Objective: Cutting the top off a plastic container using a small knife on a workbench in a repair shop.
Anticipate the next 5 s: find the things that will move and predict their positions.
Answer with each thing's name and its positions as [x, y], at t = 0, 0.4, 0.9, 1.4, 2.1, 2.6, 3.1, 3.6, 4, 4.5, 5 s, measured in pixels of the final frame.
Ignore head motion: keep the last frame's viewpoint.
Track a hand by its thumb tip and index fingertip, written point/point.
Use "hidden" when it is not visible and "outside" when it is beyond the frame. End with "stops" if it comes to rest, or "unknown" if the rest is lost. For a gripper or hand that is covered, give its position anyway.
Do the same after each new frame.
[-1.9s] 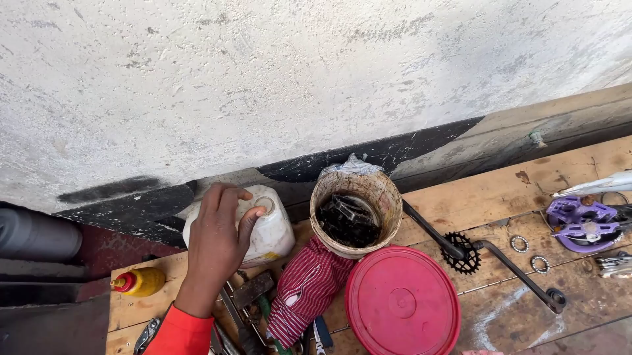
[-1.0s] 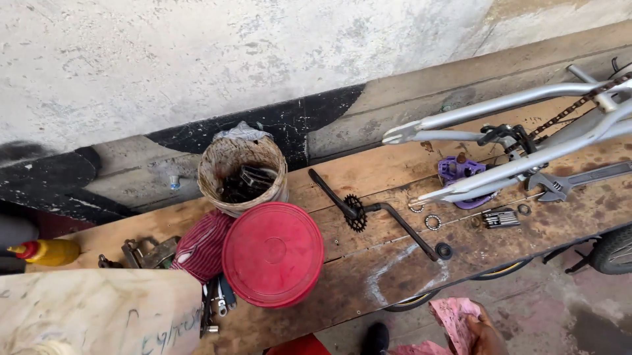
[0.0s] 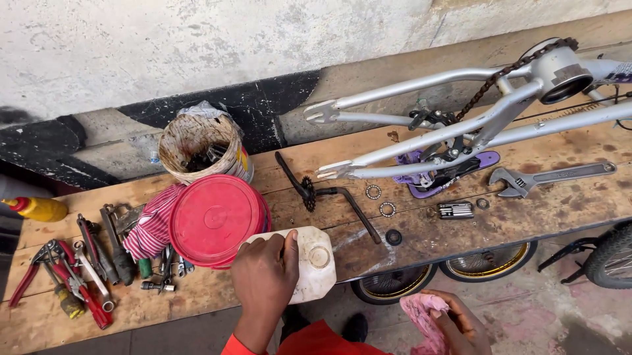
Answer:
white plastic jerrycan: [294, 264] [281, 269] [285, 266] [285, 264] [292, 277] [285, 278] [285, 278] [284, 279] stops
pink rag: [425, 318] [351, 284] [348, 291] [347, 287] [345, 282] [343, 284] [343, 286] [342, 288] [342, 287] [339, 288] [340, 281]
left hand: [295, 237]/[282, 262] [335, 251]/[323, 252] [370, 260]/[349, 256] [369, 257]/[343, 259] [324, 237]/[319, 251] [313, 249]/[320, 249] [316, 255]/[321, 251] [311, 254]/[321, 252] [312, 254]/[321, 251] [312, 255]/[316, 249] [309, 254]/[311, 243]
right hand: [433, 305]/[423, 295] [326, 303]/[344, 263] [311, 300]/[341, 276] [310, 301]/[342, 279] [311, 299]/[337, 272] [310, 296]/[337, 271] [310, 296]/[339, 272] [310, 296]/[339, 275] [310, 294]/[339, 278] [309, 291]/[338, 277] [308, 287]/[337, 272]

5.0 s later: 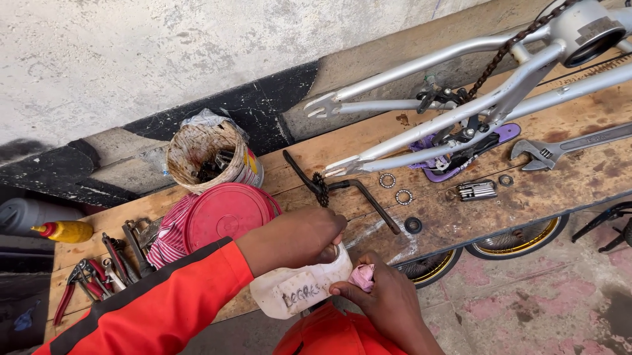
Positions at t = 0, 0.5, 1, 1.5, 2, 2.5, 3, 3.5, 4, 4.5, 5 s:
white plastic jerrycan: [300, 281] [300, 278] [305, 280] [300, 280] [299, 278] [297, 276] [291, 276] [287, 275] [282, 271] [285, 260] [285, 260]
pink rag: [362, 277] [402, 273] [387, 291] [354, 284] [354, 281] [352, 275] [343, 275] [319, 278] [317, 272] [344, 232] [361, 236]
left hand: [327, 252]/[328, 242] [319, 245]/[327, 233] [317, 245]/[323, 238] [318, 241]/[320, 235] [318, 244]/[316, 235] [311, 237]/[320, 232] [310, 235]/[316, 232] [318, 243]/[316, 228] [312, 239]/[313, 226] [360, 241]/[361, 256] [349, 262]/[347, 260]
right hand: [330, 286]/[358, 268] [385, 269]/[394, 274] [361, 288]/[373, 283] [321, 284]/[352, 270] [322, 282]/[350, 273] [323, 278]/[349, 275] [318, 278]/[342, 269] [306, 271]/[329, 271] [304, 270]/[331, 270] [377, 246]/[366, 236] [364, 222]/[366, 223]

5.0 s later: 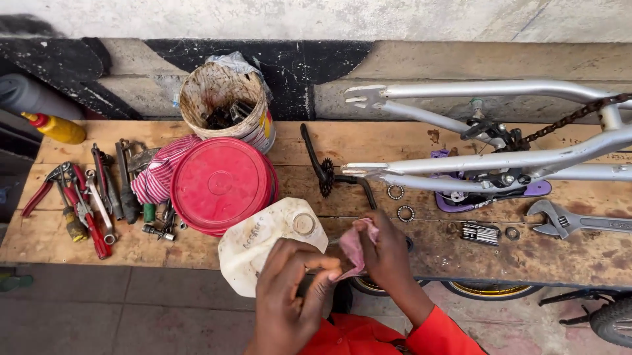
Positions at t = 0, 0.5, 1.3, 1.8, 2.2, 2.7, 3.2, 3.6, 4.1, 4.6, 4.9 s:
pink rag: [355, 245] [341, 245] stops
folding multi-tool: [480, 234] [470, 233] [430, 255] [338, 261] [337, 257] [337, 263] [336, 266] [334, 267] [334, 266] [334, 264] [337, 259]
left hand: [336, 270]/[334, 266] [305, 241]/[302, 234] [306, 243]/[302, 230] [299, 240]/[299, 236] stops
right hand: [359, 227]/[361, 227] [462, 239]/[465, 228] [414, 269]/[429, 241] [325, 242]/[318, 248] [322, 244]/[318, 245] [322, 258]/[324, 246] [322, 258]/[316, 240] [318, 259]/[314, 244] [318, 258]/[315, 243] [317, 249]/[313, 238] [319, 245]/[313, 237]

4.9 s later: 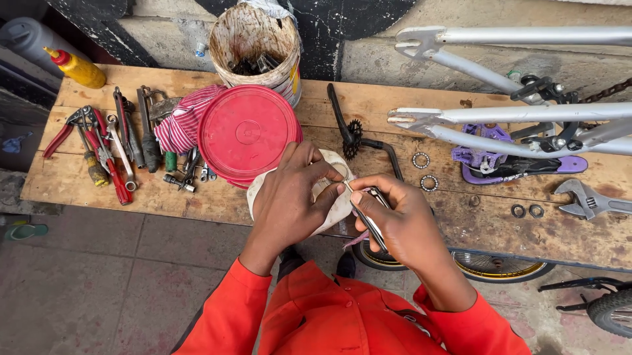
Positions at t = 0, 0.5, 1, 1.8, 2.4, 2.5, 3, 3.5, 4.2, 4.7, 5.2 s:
folding multi-tool: [370, 213] [366, 208] [361, 207] [363, 198] [378, 210] [379, 205] [367, 207] [356, 208] [370, 203] [365, 202] hidden
right hand: [357, 195]/[348, 188] [356, 196]/[347, 187] [357, 192]/[347, 188] [350, 183]/[339, 205] [374, 190]/[366, 205] [366, 197]/[361, 209] [361, 201]/[361, 210] [355, 199]/[359, 210] [363, 192]/[361, 202] [360, 192]/[364, 198] [361, 192]/[365, 194]

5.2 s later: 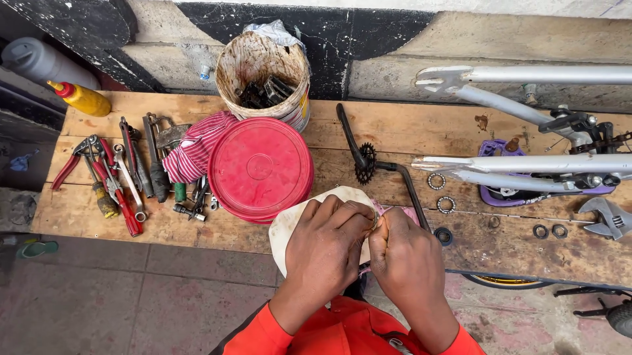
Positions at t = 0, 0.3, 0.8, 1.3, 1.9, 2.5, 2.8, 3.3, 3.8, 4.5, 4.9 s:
folding multi-tool: hidden hidden hidden [403, 249] [396, 247] [390, 253] [375, 263] [391, 256] [415, 275] [431, 282] [434, 289]
left hand: [359, 234]/[366, 228] [362, 231]/[368, 226] [361, 229]/[366, 227] [368, 231]/[369, 225] [340, 239]/[364, 213] [323, 241]/[350, 196] [322, 239]/[346, 197] [339, 229]/[347, 212] [362, 242]/[348, 227] [369, 249]/[358, 235] [367, 252]/[367, 234]
right hand: [384, 229]/[388, 231] [386, 221]/[392, 227] [382, 218]/[391, 226] [391, 231]/[390, 244] [382, 232]/[378, 252] [380, 236]/[377, 251] [382, 229]/[374, 247] [398, 219]/[388, 239] [418, 239]/[412, 259] [436, 246]/[428, 266] [440, 254]/[431, 273]

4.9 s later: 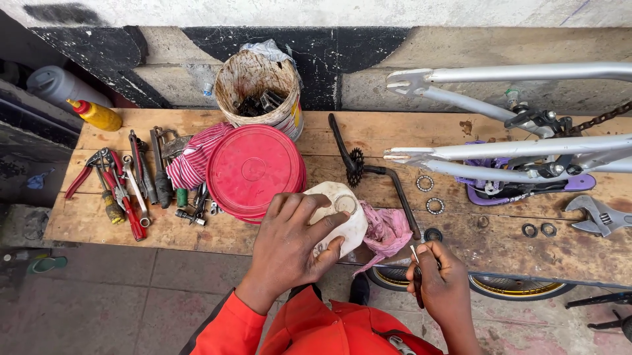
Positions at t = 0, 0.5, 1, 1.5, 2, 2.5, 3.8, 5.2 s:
pink rag: [386, 229] [386, 229] [386, 229] [385, 232] [382, 239] [348, 223] [354, 234] [344, 254]
folding multi-tool: [418, 280] [416, 285] [440, 303] [474, 327] [436, 294] [349, 268] [410, 256] [381, 228]
left hand: [344, 235]/[344, 219] [346, 246]/[343, 228] [391, 280]/[400, 250] [385, 256]/[388, 250] [386, 269]/[379, 270] [319, 251]/[309, 223] [338, 238]/[327, 234] [339, 232]/[346, 221]
right hand: [422, 246]/[414, 265] [419, 251]/[412, 271] [445, 267]/[436, 285] [482, 289]/[471, 309] [406, 283]/[406, 243] [334, 259]/[336, 216] [395, 247]/[400, 244] [368, 217]/[368, 222]

